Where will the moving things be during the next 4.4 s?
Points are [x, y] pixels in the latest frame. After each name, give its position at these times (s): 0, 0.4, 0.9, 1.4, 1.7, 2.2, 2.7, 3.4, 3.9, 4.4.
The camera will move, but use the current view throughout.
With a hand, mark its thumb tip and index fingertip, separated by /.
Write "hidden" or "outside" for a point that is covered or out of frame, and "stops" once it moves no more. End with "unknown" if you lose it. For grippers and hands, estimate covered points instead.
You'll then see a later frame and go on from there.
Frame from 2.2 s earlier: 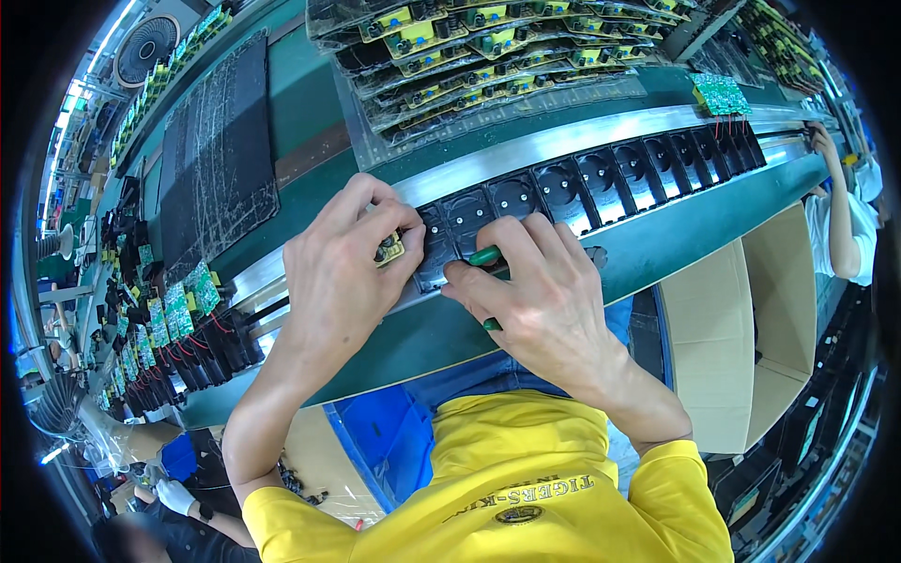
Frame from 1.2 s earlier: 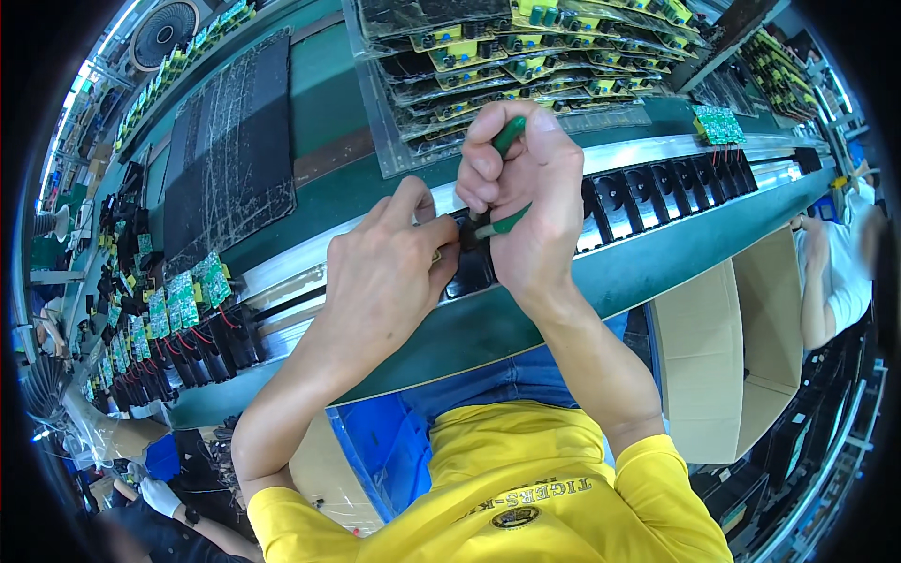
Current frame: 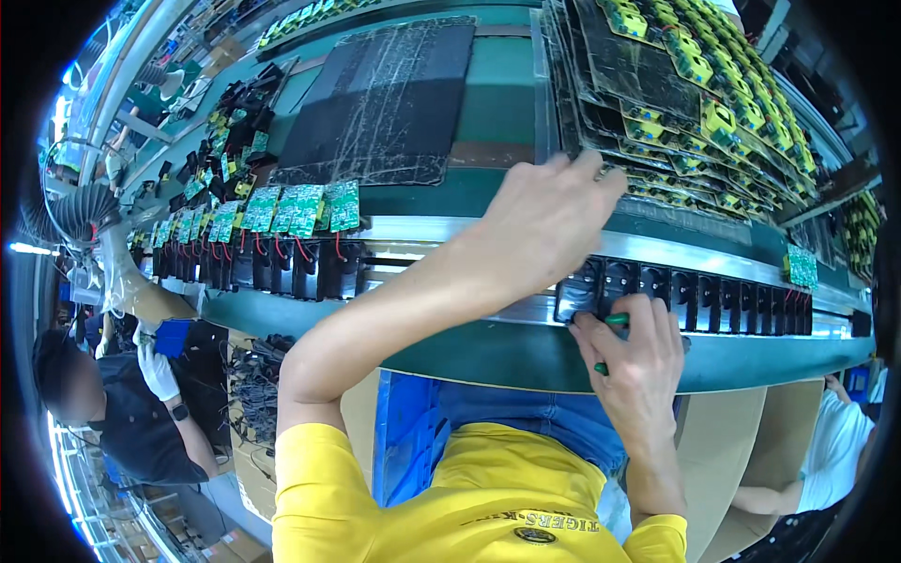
green-handled cutting pliers: [612, 325] [637, 340] [635, 332] [703, 340] [762, 278] [737, 268] [764, 313] [644, 313] stops
small circuit board with wires: [602, 177] [499, 193] [420, 198] [347, 207] stops
black plastic housing: [579, 291] [488, 290] [370, 269] stops
small circuit board with wires: [719, 127] [719, 127] [719, 127] [702, 114] [697, 251] [674, 308] [665, 311] [571, 246] stops
left hand: [579, 241]/[600, 206] [479, 270]/[518, 235] [495, 182]/[521, 149] [687, 137]/[670, 86] [666, 285]/[706, 212] [651, 317]/[700, 216] [679, 323]/[674, 307] [578, 267]/[574, 261] stops
right hand: [586, 329]/[588, 312] [578, 350]/[585, 326] [586, 361]/[597, 335] [650, 357]/[672, 323] [687, 317]/[732, 245] [659, 310]/[676, 282] [690, 305]/[709, 297] [616, 321]/[626, 304] stops

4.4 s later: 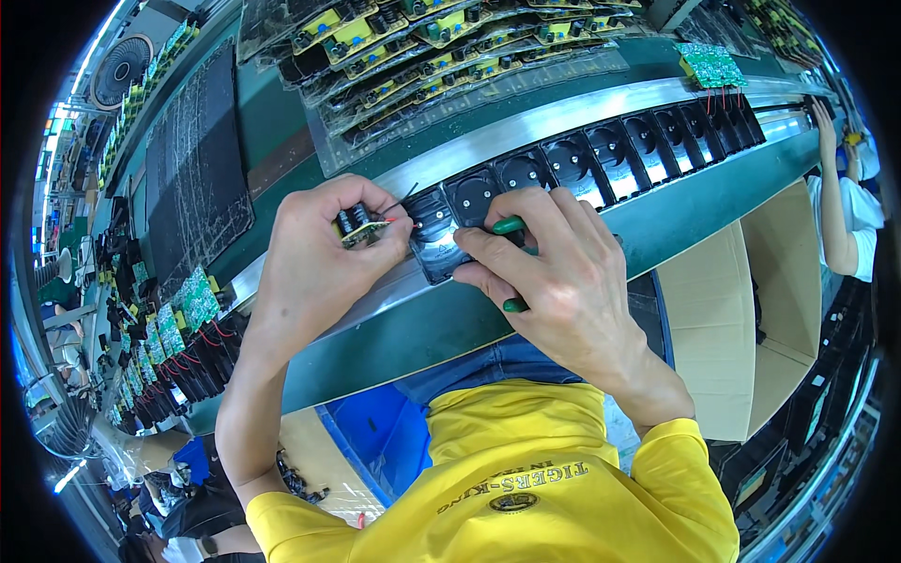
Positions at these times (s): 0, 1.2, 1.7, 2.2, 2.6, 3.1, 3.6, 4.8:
green-handled cutting pliers: [507, 229] [426, 212] [526, 223] [518, 228] [513, 231] [513, 230] [513, 207] [515, 233]
small circuit board with wires: [359, 225] [373, 240] [375, 240] [390, 234] [397, 232] [413, 228] [414, 239] hidden
left hand: [395, 232]/[388, 226] [396, 230]/[401, 223] [402, 233]/[403, 225] [410, 218]/[411, 210] [411, 218]/[410, 215] [421, 215]/[419, 212] [418, 223]/[416, 223] [412, 239]/[410, 227]
right hand: [473, 263]/[471, 238] [437, 82]/[395, 109] [477, 261]/[467, 229] unknown

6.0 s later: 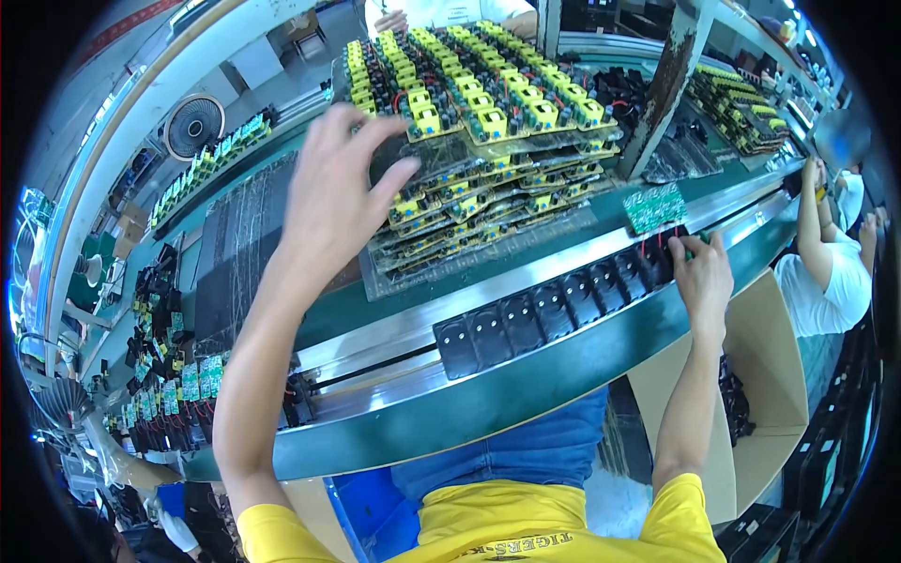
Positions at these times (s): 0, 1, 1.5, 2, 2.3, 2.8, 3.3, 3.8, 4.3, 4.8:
green-handled cutting pliers: hidden [525, 315] [527, 316] [501, 355] [502, 355] [503, 354] [502, 353] [502, 352] [509, 334] [463, 321]
small circuit board with wires: [428, 120] [448, 363] [418, 380] [397, 335] [398, 330] [402, 332] [402, 333] [405, 335] [404, 342] [416, 343]
left hand: [399, 162]/[397, 131] [442, 394]/[481, 288] [466, 379]/[459, 345] [423, 341]/[419, 339] [423, 336]/[420, 332] [425, 340]/[421, 333] [425, 342]/[423, 335] [428, 342]/[424, 336] [428, 344]/[432, 339] [428, 339]/[433, 336]
right hand: [680, 240]/[688, 244] [467, 391]/[462, 353] [473, 388]/[477, 350] [480, 372]/[477, 359] [477, 372]/[478, 358] [477, 373]/[478, 359] [476, 374]/[479, 358] [476, 372]/[479, 360] [526, 273]/[478, 273] [484, 241]/[446, 261]

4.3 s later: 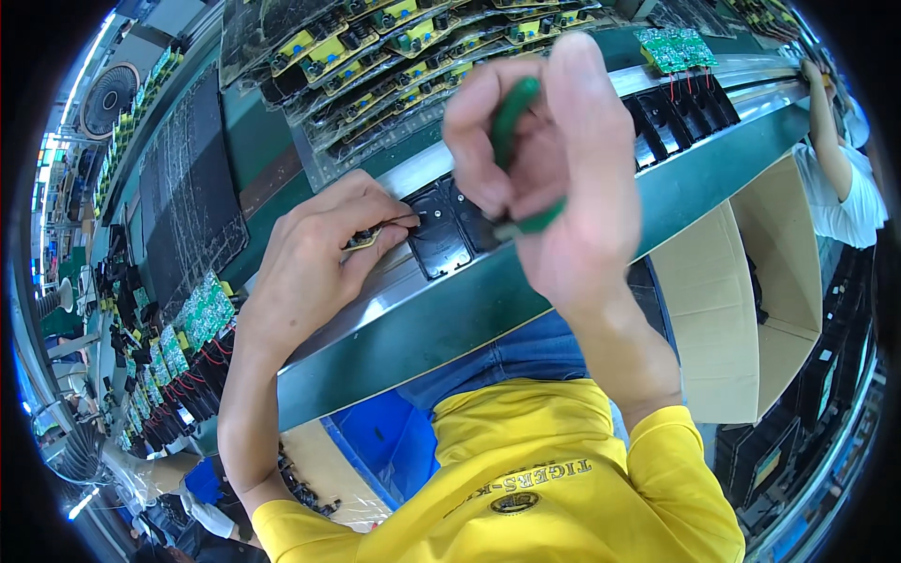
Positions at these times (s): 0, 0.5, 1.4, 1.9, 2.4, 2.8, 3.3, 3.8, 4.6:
green-handled cutting pliers: [521, 208] [435, 194] [514, 226] [514, 225] [495, 206] [467, 178] [446, 197] [494, 237] [517, 231]
small circuit board with wires: [362, 239] [361, 241] [382, 237] [399, 231] [412, 235] [406, 210] [400, 177] [394, 142] [194, 308]
black plastic housing: [438, 234] [438, 234] [441, 232] [444, 231] [453, 235] [453, 235] [453, 235] [439, 229] [265, 344]
left hand: [394, 235]/[398, 227] [393, 229]/[399, 223] [405, 223]/[408, 212] [408, 215]/[410, 208] [418, 219]/[415, 217] [423, 224]/[420, 219] [429, 221]/[427, 212] [395, 181]/[419, 129] [223, 168]/[214, 105]
right hand: [543, 87]/[444, 107] [448, 67]/[390, 108] [492, 255]/[481, 236] [488, 257]/[480, 240] [445, 252]/[432, 210] [478, 57]/[419, 87] [444, 77]/[416, 123] [480, 259]/[470, 245] [471, 276]/[465, 251]

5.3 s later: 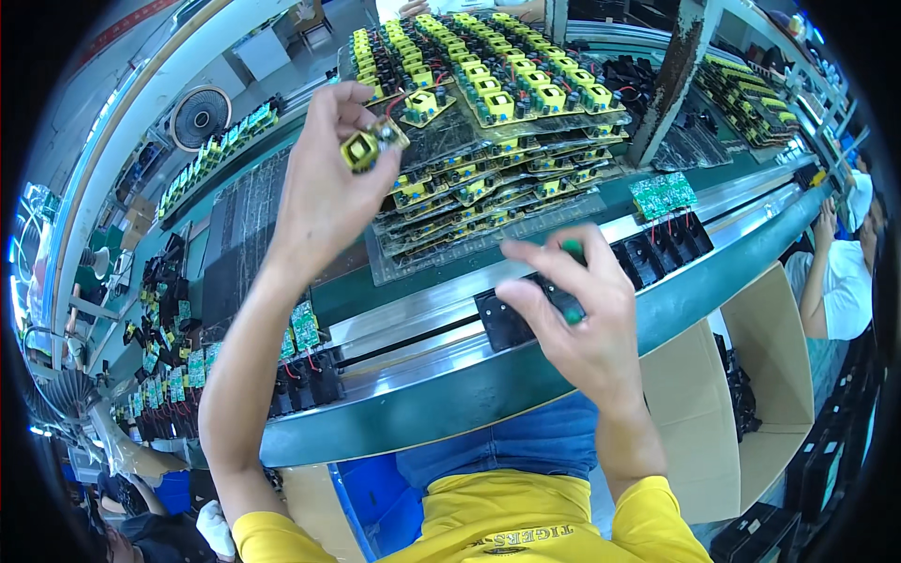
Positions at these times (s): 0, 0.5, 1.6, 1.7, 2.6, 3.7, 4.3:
green-handled cutting pliers: [572, 256] [541, 251] [570, 270] [576, 270] [599, 297] [619, 369] [617, 371]
small circuit board with wires: [370, 144] [450, 332] [458, 331] [463, 350] [463, 375] [493, 405] [504, 409]
left hand: [391, 157]/[378, 103] [457, 317]/[479, 264] [493, 337]/[492, 316] [504, 354]/[501, 328] [516, 347]/[512, 326] [540, 384]/[534, 375] [549, 390]/[542, 379]
right hand: [501, 292]/[506, 251] [472, 308]/[467, 283] [510, 315]/[504, 300] [512, 305]/[508, 294] [549, 329]/[543, 310] [737, 313]/[713, 321] [732, 316]/[708, 331]

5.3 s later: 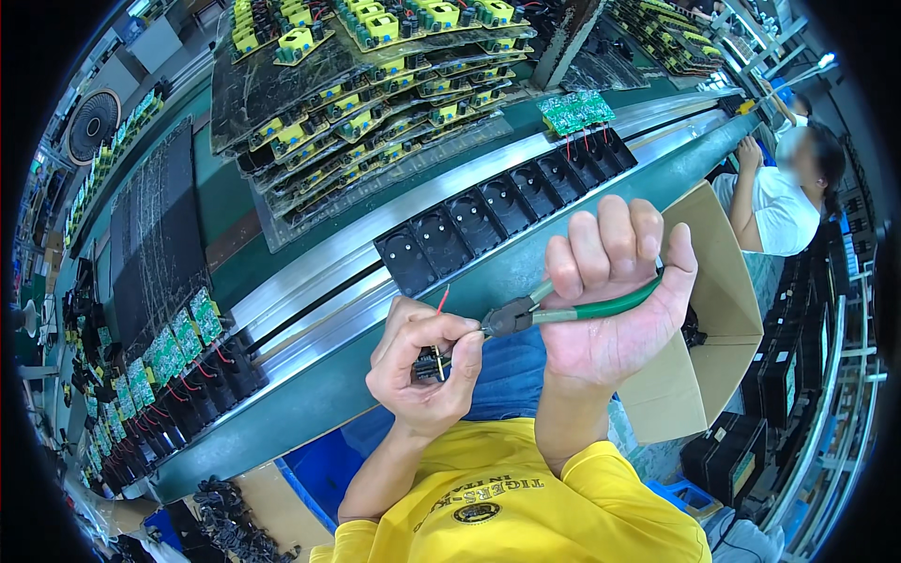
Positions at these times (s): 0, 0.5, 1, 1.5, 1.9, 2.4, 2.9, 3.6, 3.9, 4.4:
green-handled cutting pliers: [553, 305] [568, 316] [655, 392] [738, 476] [608, 298] [572, 310] [565, 315] [572, 333] [565, 327] [556, 324]
small circuit board with wires: [429, 366] [436, 359] [477, 406] [497, 396] [435, 362] [438, 372] [448, 372] [436, 382] [450, 385] [445, 385]
left hand: [477, 336]/[472, 329] [491, 343]/[486, 337] [524, 375]/[530, 388] [546, 388]/[545, 403] [487, 341]/[480, 332] [483, 346]/[473, 334] [493, 348]/[483, 334] [486, 356]/[477, 343] [485, 351]/[485, 345] [481, 349]/[481, 343]
right hand: [680, 226]/[659, 262] [721, 236]/[684, 287] [742, 504]/[695, 485] outside/[654, 532] [727, 247]/[713, 255] [690, 249]/[676, 256] [684, 244]/[670, 257] [727, 274]/[694, 299] [698, 253]/[674, 267] [685, 252]/[665, 284]

